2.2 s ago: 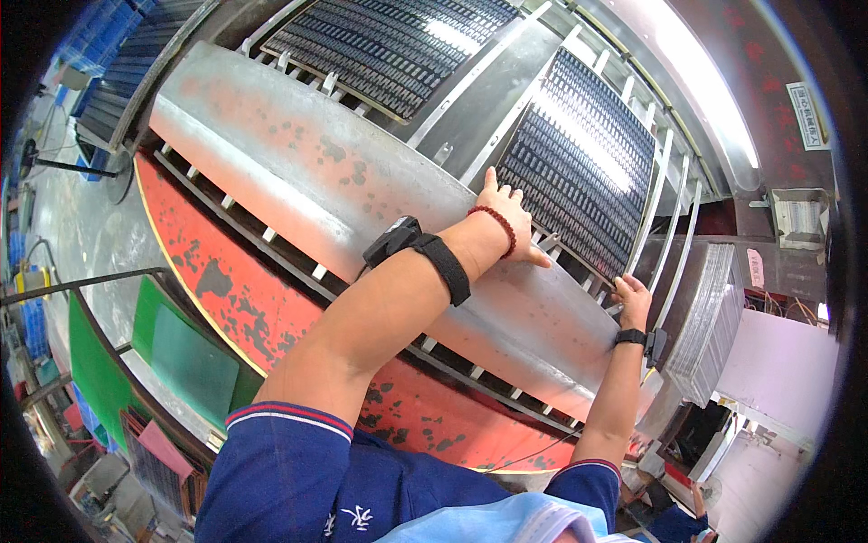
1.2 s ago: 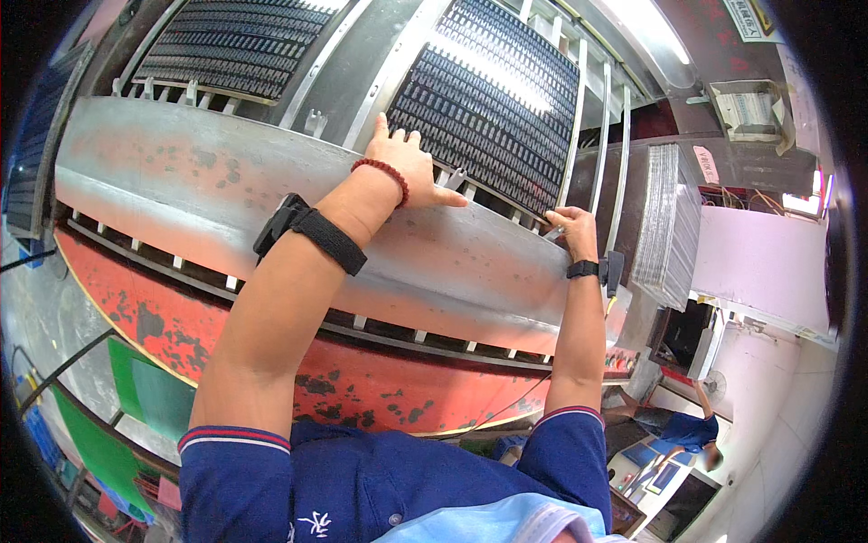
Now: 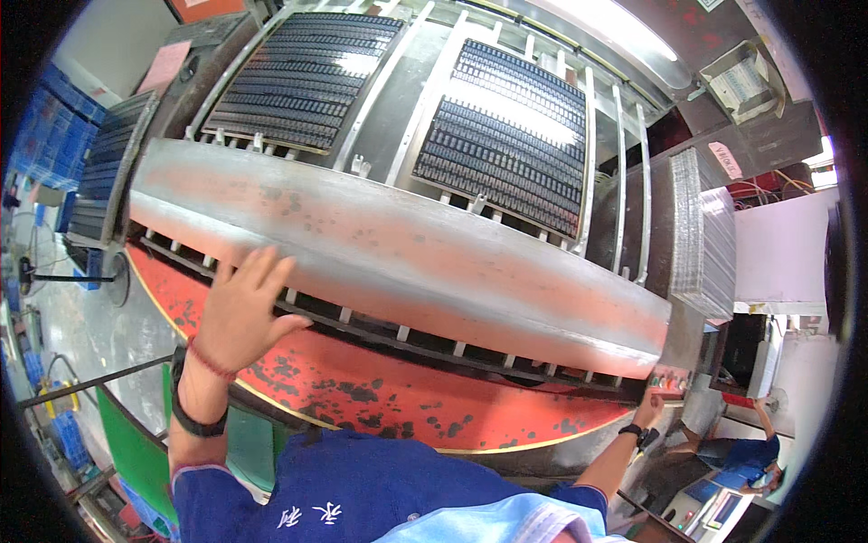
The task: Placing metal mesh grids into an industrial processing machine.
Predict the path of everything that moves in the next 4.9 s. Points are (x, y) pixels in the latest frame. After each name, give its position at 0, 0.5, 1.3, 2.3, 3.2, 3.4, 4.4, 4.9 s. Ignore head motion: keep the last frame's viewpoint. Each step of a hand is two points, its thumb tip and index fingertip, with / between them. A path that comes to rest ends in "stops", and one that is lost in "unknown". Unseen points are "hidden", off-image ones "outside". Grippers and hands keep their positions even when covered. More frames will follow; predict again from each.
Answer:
left hand: (304, 322)/(286, 257) (244, 387)/(207, 356) (269, 379)/(213, 351) (270, 380)/(212, 352) (269, 382)/(211, 355) (270, 380)/(212, 354) (278, 379)/(237, 360) (277, 386)/(238, 362)
right hand: (650, 387)/(654, 391) (621, 369)/(644, 371) (642, 379)/(656, 369) (636, 379)/(668, 387) (633, 382)/(666, 390) (634, 380)/(666, 388) (466, 441)/(472, 440) (410, 426)/(417, 421)

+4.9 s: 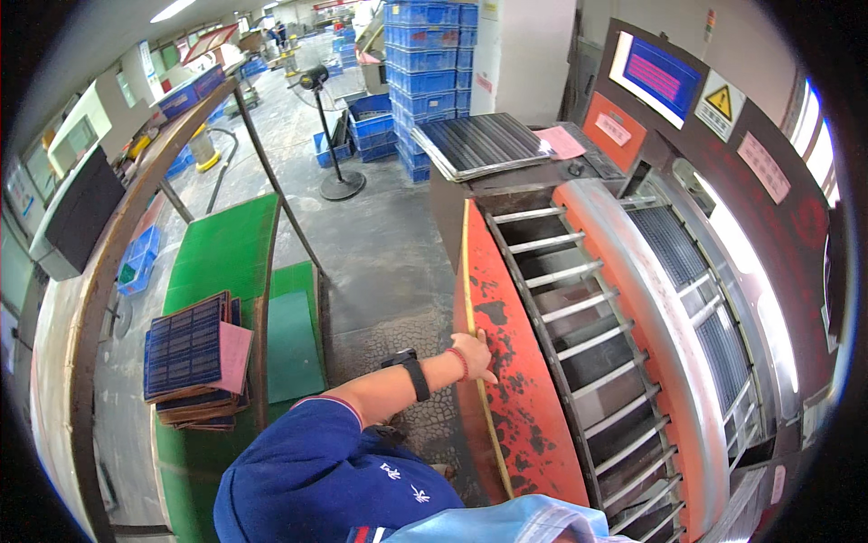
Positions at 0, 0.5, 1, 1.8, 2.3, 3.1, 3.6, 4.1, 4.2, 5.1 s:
left hand: (494, 384)/(478, 344) (432, 374)/(450, 346) (367, 333)/(376, 301) (296, 306)/(287, 316) (273, 330)/(256, 334) (296, 333)/(286, 329) (300, 293)/(294, 298) (322, 244)/(318, 248) (325, 237)/(321, 241) (318, 188)/(314, 195)
right hand: (491, 500)/(494, 502) (437, 437)/(447, 441) (354, 335)/(367, 330) (296, 307)/(299, 302) (278, 332)/(277, 328) (304, 343)/(305, 340) (309, 305)/(312, 305) (329, 249)/(329, 249) (329, 241)/(330, 241) (320, 196)/(323, 197)

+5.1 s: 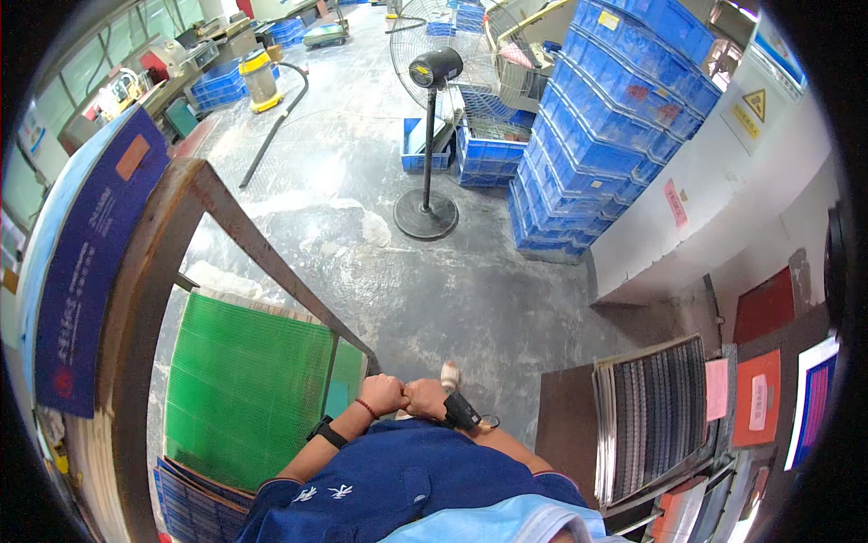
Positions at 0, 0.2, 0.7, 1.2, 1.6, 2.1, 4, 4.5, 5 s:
left hand: (406, 394)/(398, 395) (411, 358)/(403, 361) (441, 299)/(432, 301) (447, 269)/(437, 270) (417, 225)/(410, 228) (363, 200)/(360, 205) (212, 191)/(211, 198) (179, 209)/(179, 216) (165, 204)/(166, 210)
right hand: (408, 405)/(412, 402) (412, 368)/(415, 365) (440, 305)/(445, 303) (445, 278)/(447, 275) (416, 230)/(420, 229) (363, 201)/(362, 202) (214, 189)/(216, 190) (180, 205)/(181, 205) (170, 202)/(170, 203)

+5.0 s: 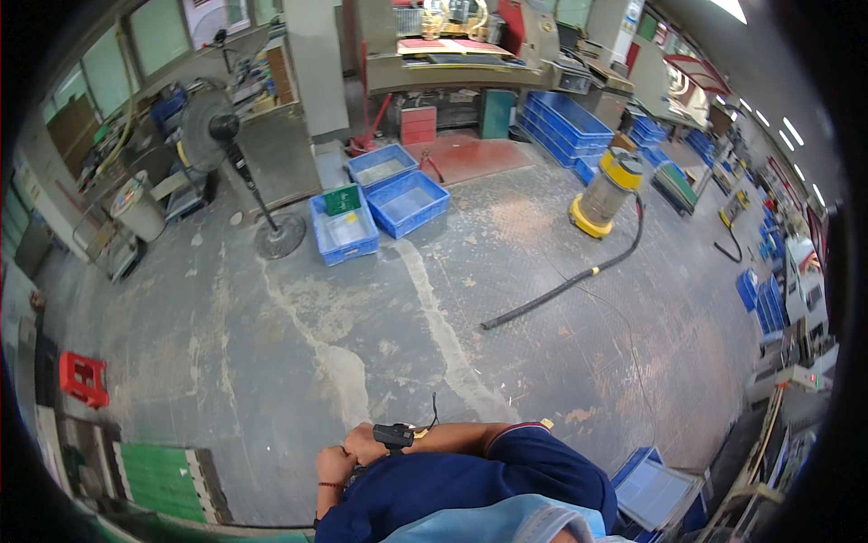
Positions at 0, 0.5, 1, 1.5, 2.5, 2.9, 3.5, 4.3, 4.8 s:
left hand: (353, 453)/(347, 457) (306, 413)/(301, 415) (228, 412)/(228, 416) (190, 399)/(193, 404) (134, 360)/(138, 369) (101, 370)/(106, 385) (90, 388)/(94, 399) (106, 411)/(109, 412) (74, 430)/(78, 429)
right hand: (363, 455)/(363, 453) (311, 419)/(315, 415) (230, 416)/(231, 416) (192, 400)/(193, 407) (137, 371)/(138, 373) (109, 365)/(114, 363) (150, 316)/(154, 314) (116, 322)/(117, 320) (85, 325)/(88, 324)

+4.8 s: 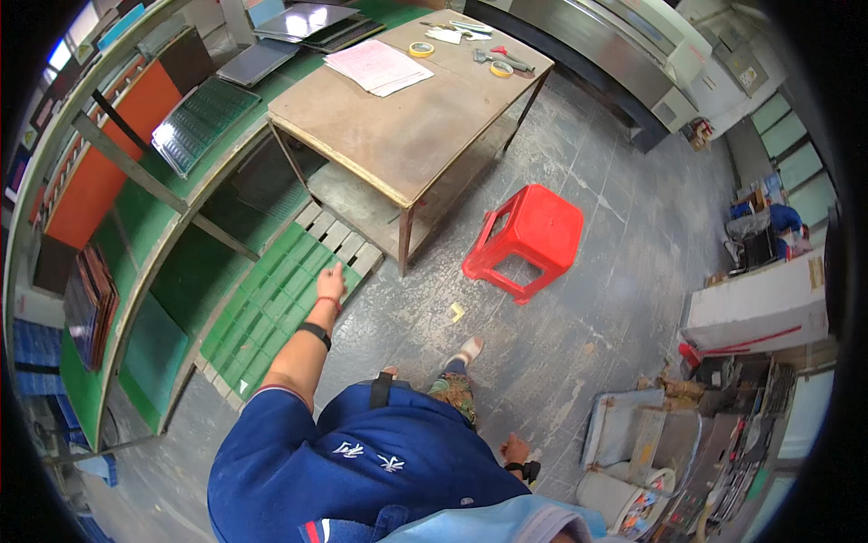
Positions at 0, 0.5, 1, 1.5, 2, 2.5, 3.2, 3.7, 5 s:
red plastic stool: (528, 242) (528, 242) (528, 242) (525, 227) (521, 197) stops
left hand: (340, 262)/(340, 274) (357, 201)/(357, 215) (362, 191)/(349, 213) (371, 199)/(358, 217) (426, 307)/(447, 320) (515, 323)/(523, 335) (476, 347)/(474, 361) (501, 128)/(499, 121) (504, 196)/(495, 191)
right hand: (511, 433)/(505, 443) (595, 372)/(592, 380) (590, 260)/(590, 271) (568, 194)/(572, 206) (646, 229)/(652, 230) (623, 170)/(628, 171) (548, 133)/(548, 137) (508, 115)/(507, 118) (491, 196)/(490, 198)

